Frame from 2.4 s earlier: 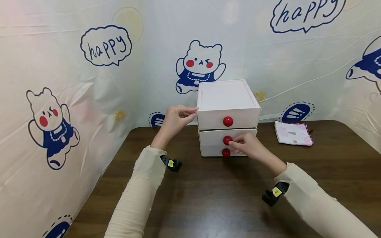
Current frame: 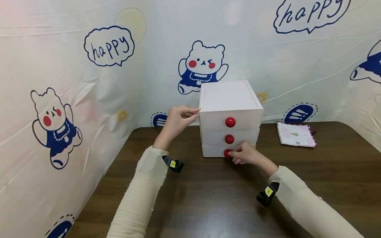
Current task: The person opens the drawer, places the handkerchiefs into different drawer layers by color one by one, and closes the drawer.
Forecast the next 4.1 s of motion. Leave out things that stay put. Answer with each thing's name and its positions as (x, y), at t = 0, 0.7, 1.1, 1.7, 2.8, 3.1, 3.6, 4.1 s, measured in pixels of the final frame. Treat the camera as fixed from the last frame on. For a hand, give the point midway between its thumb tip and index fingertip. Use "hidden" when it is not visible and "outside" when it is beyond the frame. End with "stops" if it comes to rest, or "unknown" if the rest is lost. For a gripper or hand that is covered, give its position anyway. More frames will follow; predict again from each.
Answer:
white bottom drawer with red knob: (226, 151) (226, 151) (226, 151) (226, 152) (228, 160) (229, 162) (229, 165) (230, 169)
right hand: (225, 156) (224, 157) (224, 157) (224, 158) (225, 172) (225, 176) (226, 182) (227, 189)

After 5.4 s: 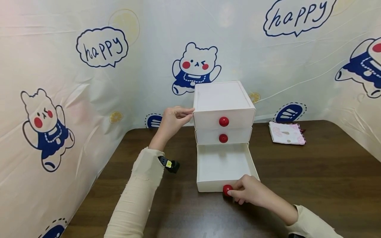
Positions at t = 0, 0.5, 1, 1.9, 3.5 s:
right hand: (226, 197) (231, 198) (244, 197) (268, 175) (287, 144)

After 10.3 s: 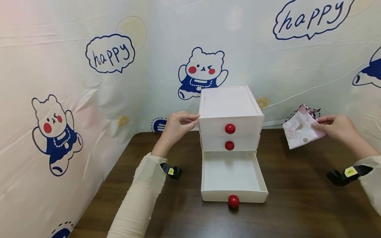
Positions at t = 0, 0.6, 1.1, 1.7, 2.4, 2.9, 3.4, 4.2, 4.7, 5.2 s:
folded pink and white handkerchief: (302, 128) (304, 128) (301, 133) (298, 144) (276, 155) (257, 159) (241, 161) (224, 164) (220, 164) (222, 169)
right hand: (310, 123) (314, 123) (313, 128) (309, 139) (287, 149) (266, 152) (249, 155) (230, 159) (225, 159) (225, 164)

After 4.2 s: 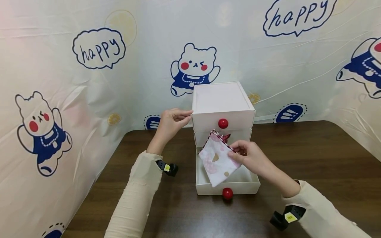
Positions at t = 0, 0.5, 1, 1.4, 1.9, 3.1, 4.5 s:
folded pink and white handkerchief: (218, 159) (213, 158) (215, 163) (214, 164) (215, 167) (218, 171) (217, 167)
right hand: (224, 154) (219, 154) (219, 159) (218, 163) (223, 169) (228, 169) (236, 181)

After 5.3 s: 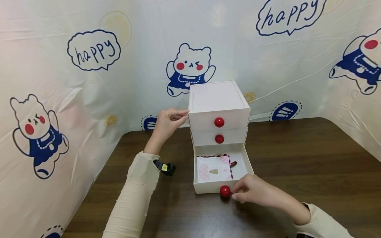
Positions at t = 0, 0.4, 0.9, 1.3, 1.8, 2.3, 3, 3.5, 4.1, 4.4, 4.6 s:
white bottom drawer with red knob: (223, 182) (223, 182) (223, 179) (222, 176) (222, 171) (221, 169) (220, 163) (220, 159) (219, 156) (218, 154) (218, 152)
right hand: (226, 198) (225, 198) (224, 194) (223, 191) (222, 185) (222, 182) (220, 174) (219, 169) (218, 164) (218, 161) (217, 159)

